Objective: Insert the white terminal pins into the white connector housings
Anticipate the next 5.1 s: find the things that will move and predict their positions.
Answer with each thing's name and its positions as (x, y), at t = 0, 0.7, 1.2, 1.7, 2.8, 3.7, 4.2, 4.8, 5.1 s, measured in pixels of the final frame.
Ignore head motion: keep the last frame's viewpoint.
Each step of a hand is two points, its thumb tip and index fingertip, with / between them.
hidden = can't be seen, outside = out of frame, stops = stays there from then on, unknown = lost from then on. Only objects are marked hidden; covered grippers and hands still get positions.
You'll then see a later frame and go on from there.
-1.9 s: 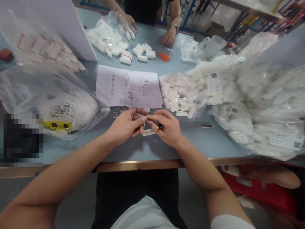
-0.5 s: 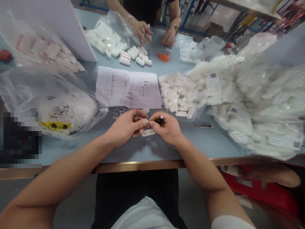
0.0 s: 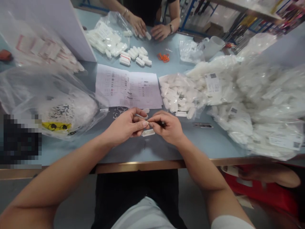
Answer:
black pen-like tool: (162, 124) (160, 128) (154, 137) (153, 139) (153, 132) (160, 127) (160, 129) (154, 137) (154, 137)
left hand: (150, 123)/(145, 117) (150, 124)/(146, 119) (140, 112)/(137, 110) (140, 112)/(138, 111) (135, 108)/(137, 108) (148, 119)/(147, 125) (147, 116)/(145, 125) (144, 113)/(142, 119) (145, 113)/(142, 119)
right hand: (151, 123)/(148, 123) (152, 125)/(148, 125) (153, 132)/(151, 134) (153, 133)/(151, 135) (153, 129)/(148, 126) (152, 122)/(146, 119) (154, 124)/(150, 124) (154, 132)/(152, 133) (155, 131)/(151, 132)

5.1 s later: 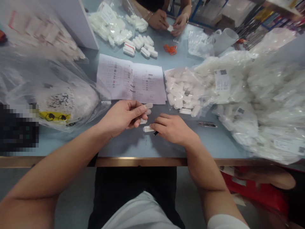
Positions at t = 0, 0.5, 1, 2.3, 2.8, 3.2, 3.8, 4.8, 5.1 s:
black pen-like tool: (156, 133) (157, 134) (166, 123) (158, 131) (158, 133) (158, 137) (164, 126) stops
left hand: (148, 107)/(145, 114) (148, 108)/(148, 109) (152, 117)/(149, 116) (147, 108)/(143, 107) (147, 110)/(144, 107) (142, 112)/(143, 104) (142, 110)/(145, 104) (125, 113)/(131, 108) (126, 113)/(131, 115)
right hand: (157, 127)/(153, 128) (157, 130)/(151, 129) (157, 117)/(151, 115) (158, 128)/(156, 129) (157, 126)/(153, 127) (157, 132)/(152, 131) (157, 118)/(153, 114) stops

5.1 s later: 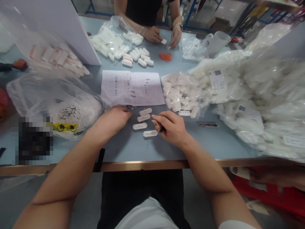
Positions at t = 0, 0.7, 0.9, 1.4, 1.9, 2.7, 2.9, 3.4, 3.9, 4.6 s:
black pen-like tool: (162, 129) (162, 128) (162, 128) (160, 128) (156, 130) (159, 135) (159, 136) (161, 139) (168, 130) (162, 127)
bunch of white terminal pins: hidden hidden (132, 107) (136, 113) (146, 120) (141, 114) (141, 114) (141, 114) (143, 116) (148, 122)
left hand: (128, 119)/(132, 121) (125, 115)/(128, 112) (127, 114)/(129, 110) (138, 114)/(135, 112) (149, 120)/(144, 118) (144, 115)/(140, 114) (144, 115)/(140, 114) (144, 115)/(140, 113) (147, 117)/(142, 116) (153, 121)/(149, 121)
right hand: (156, 121)/(151, 118) (157, 121)/(152, 118) (156, 121)/(152, 118) (155, 121)/(149, 117) (150, 123)/(147, 121) (159, 131)/(156, 132) (158, 131)/(156, 133) (159, 133)/(154, 134) (159, 124)/(153, 124) (155, 121)/(151, 122)

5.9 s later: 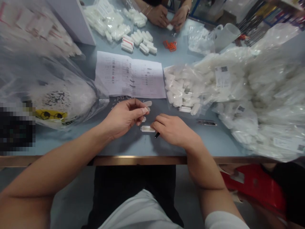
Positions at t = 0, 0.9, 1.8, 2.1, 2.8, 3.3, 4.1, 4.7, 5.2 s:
black pen-like tool: (157, 135) (170, 124) (162, 129) (165, 130) (159, 133) (163, 137) (163, 126) (161, 131) (160, 131)
bunch of white terminal pins: (146, 111) (147, 114) (150, 118) (147, 113) (147, 112) (146, 112) (149, 116) (146, 112) (146, 112)
left hand: (149, 111)/(145, 110) (151, 114)/(147, 113) (156, 118)/(153, 117) (150, 113)/(148, 112) (149, 112)/(148, 112) (148, 111)/(147, 111) (152, 117)/(150, 115) (149, 112)/(148, 111) (150, 112)/(148, 111)
right hand: (157, 127)/(156, 130) (161, 117)/(155, 116) (157, 119)/(150, 115) (162, 124)/(156, 124) (159, 129)/(155, 130) (160, 133)/(155, 133) (154, 118)/(152, 118) (161, 130)/(156, 130) (160, 129)/(155, 130)

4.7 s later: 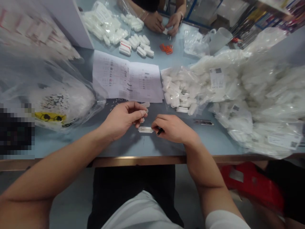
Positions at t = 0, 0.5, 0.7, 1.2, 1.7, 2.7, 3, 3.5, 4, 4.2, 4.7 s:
black pen-like tool: (160, 132) (158, 131) (160, 130) (168, 125) (162, 127) (158, 133) (158, 133) (156, 135) (160, 134) (160, 138) (159, 129)
left hand: (147, 113)/(146, 112) (147, 113)/(146, 112) (146, 113)/(145, 112) (148, 114)/(146, 112) (153, 116)/(148, 118) (144, 132)/(142, 126) (144, 130)/(141, 125) (145, 131)/(142, 125) (145, 131)/(141, 126) (145, 130)/(141, 125) (124, 110)/(124, 107)
right hand: (159, 130)/(155, 131) (158, 130)/(153, 131) (159, 128)/(153, 129) (158, 121)/(152, 120) (154, 118)/(149, 117) (159, 129)/(157, 130) (157, 128)/(157, 129) (156, 128)/(158, 131) (157, 128)/(155, 128) (157, 132)/(155, 132) (157, 120)/(152, 118)

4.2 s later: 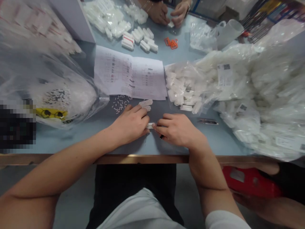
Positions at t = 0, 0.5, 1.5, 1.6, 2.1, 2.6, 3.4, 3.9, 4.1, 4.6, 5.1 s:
black pen-like tool: (162, 137) (161, 128) (161, 129) (161, 129) (162, 129) (164, 128) (158, 129) (165, 122) (169, 119) (162, 121) (164, 125)
left hand: (147, 129)/(143, 123) (126, 107)/(126, 104) (123, 105)/(126, 103) (122, 104)/(126, 102) (121, 107)/(127, 103) (132, 105)/(132, 103) (145, 123)/(144, 120) (143, 117)/(142, 115) (141, 115)/(141, 112) (141, 111)/(139, 115) outside
right hand: (159, 131)/(157, 130) (159, 118)/(154, 116) (159, 120)/(153, 118) (159, 120)/(154, 118) (159, 120)/(154, 118) (159, 118)/(154, 115) (156, 120)/(141, 121) (158, 118)/(155, 119) (161, 117)/(159, 118) (159, 115)/(151, 112) (166, 119)/(154, 114)

